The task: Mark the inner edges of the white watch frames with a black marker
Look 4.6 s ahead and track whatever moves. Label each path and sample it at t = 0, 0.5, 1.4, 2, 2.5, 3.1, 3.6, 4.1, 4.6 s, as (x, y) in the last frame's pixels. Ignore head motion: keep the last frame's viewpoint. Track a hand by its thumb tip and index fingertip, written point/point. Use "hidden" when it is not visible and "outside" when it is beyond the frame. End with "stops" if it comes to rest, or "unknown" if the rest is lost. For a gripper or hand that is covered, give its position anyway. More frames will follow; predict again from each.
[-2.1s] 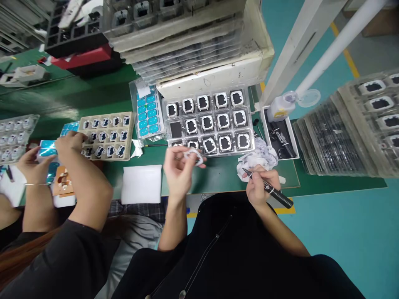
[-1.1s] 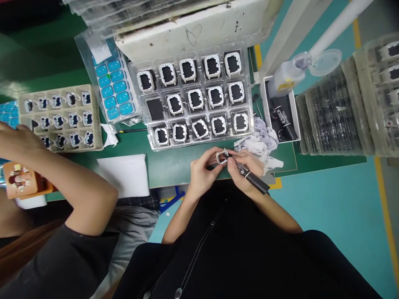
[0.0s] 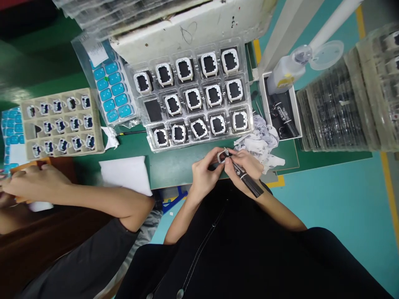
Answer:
black marker: (247, 179) (246, 179) (253, 174) (257, 179) (261, 180) (268, 174) (271, 174) stops
white watch frame: (223, 156) (222, 155) (223, 155) (222, 156) (225, 157) (169, 113) (167, 104) (160, 106) (150, 108)
white watch frame: (173, 105) (173, 105) (173, 105) (173, 105) (173, 105) (173, 105) (173, 105) (184, 97) (224, 150)
left hand: (194, 159)/(193, 149) (194, 160)/(194, 151) (202, 163)/(193, 148) (201, 162)/(190, 149) (203, 165)/(191, 150) (141, 122)/(125, 105) (135, 108)/(132, 94) (150, 110)/(144, 94) (198, 161)/(191, 141)
right hand: (194, 159)/(195, 161) (194, 157)/(194, 162) (200, 155)/(202, 160) (202, 161)/(206, 165) (205, 162)/(209, 164) (216, 158)/(223, 159) stops

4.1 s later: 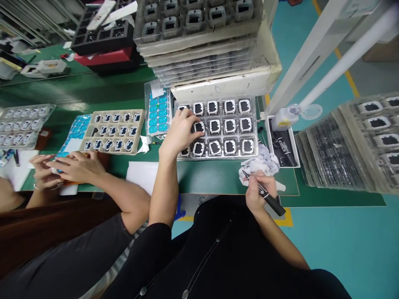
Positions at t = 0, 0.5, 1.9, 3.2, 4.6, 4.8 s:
black marker: (267, 197) (267, 196) (248, 199) (254, 194) (267, 196) (268, 197)
white watch frame: (198, 127) (225, 169) (231, 176) (229, 176) hidden hidden
left hand: (171, 133)/(168, 121) (203, 177)/(199, 159) (203, 178)/(206, 168) (209, 180)/(205, 167) (183, 131)/(181, 121) (185, 130)/(180, 120)
right hand: (220, 176)/(224, 179) (221, 176)/(225, 178) (205, 177)/(204, 179) (208, 173)/(209, 178) (215, 175)/(220, 178) (216, 175)/(220, 178)

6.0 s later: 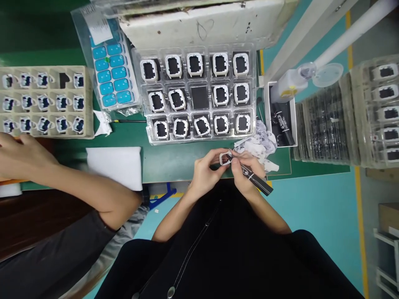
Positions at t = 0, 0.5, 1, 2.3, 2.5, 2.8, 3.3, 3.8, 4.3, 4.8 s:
black marker: (254, 179) (252, 180) (251, 179) (251, 180) (251, 181) (252, 181) (266, 182) (262, 180) (264, 181) (268, 180)
white watch frame: (226, 159) (225, 159) (225, 160) (225, 161) (225, 161) (225, 161) (228, 165) (207, 106) (205, 104) (203, 99)
white watch frame: (221, 95) (221, 95) (221, 95) (221, 95) (221, 95) (221, 95) (221, 95) (221, 95) (233, 104) (217, 152)
left hand: (198, 162)/(197, 150) (196, 162)/(198, 151) (198, 161)/(197, 151) (202, 163)/(196, 151) (201, 163)/(196, 151) (203, 165)/(196, 151) (203, 173)/(195, 153) (174, 103)/(172, 79) (190, 104)/(194, 87) (189, 165)/(177, 138)
right hand: (201, 158)/(204, 163) (201, 158)/(201, 163) (200, 158)/(200, 163) (201, 157)/(201, 162) (201, 157)/(201, 162) (202, 158)/(202, 163) (216, 159)/(218, 163) (211, 158)/(215, 161) (211, 158)/(214, 161) (217, 159)/(220, 164)

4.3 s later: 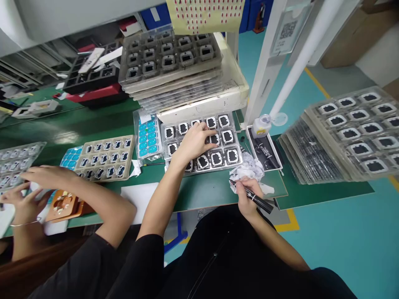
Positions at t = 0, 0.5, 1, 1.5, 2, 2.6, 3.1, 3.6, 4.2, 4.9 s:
black marker: (256, 199) (255, 196) (241, 192) (239, 194) (238, 195) (235, 197) (235, 197) (236, 198) (236, 197) (240, 197)
white watch frame: (213, 140) (202, 175) (217, 179) (217, 181) (217, 182) stops
left hand: (185, 144)/(186, 132) (184, 188)/(175, 169) (197, 188)/(191, 177) (198, 189)/(193, 177) (196, 187)/(193, 178) (196, 187)/(194, 179) (196, 187)/(193, 178) (198, 187)/(190, 178) (198, 187)/(192, 178) (201, 191)/(191, 178)
right hand: (206, 183)/(210, 186) (210, 183)/(214, 187) (199, 183)/(204, 187) (198, 184)/(202, 187) (196, 184)/(197, 186) (194, 183)/(194, 187) (195, 183)/(195, 187) (196, 185)/(197, 190) (195, 182)/(196, 187) (199, 185)/(202, 188)

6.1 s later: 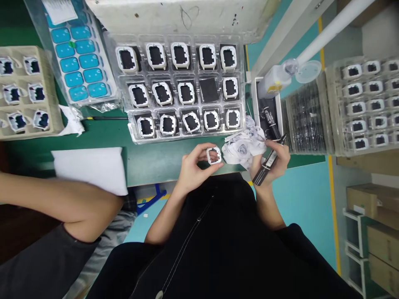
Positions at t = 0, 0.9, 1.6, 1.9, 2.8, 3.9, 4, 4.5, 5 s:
black marker: (268, 164) (278, 163) (276, 161) (272, 165) (243, 169) (246, 164) (244, 165) stops
stained white cloth: (244, 145) (249, 146) (246, 146) (244, 145) (240, 143) (240, 142) (240, 142) (238, 141) (236, 141)
right hand: (231, 149)/(237, 142) (237, 145)/(243, 138) (231, 142)/(236, 146) (219, 145)/(226, 149) (193, 155)/(195, 155) (195, 146)/(202, 150) (194, 148)/(201, 152) (196, 144)/(201, 150) (208, 153)/(207, 148)

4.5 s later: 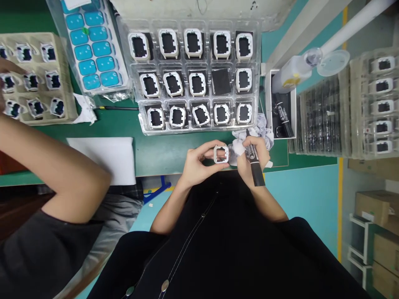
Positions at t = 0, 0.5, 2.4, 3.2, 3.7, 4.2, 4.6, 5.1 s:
black marker: (254, 163) (254, 165) (268, 182) (250, 172) stops
left hand: (200, 167)/(194, 144) (199, 166)/(191, 142) (198, 160)/(189, 138) (196, 156)/(191, 140) stops
right hand: (205, 140)/(210, 147) (217, 149)/(216, 144) (219, 166)/(214, 157) (193, 153)/(198, 153) (194, 152)/(198, 151) stops

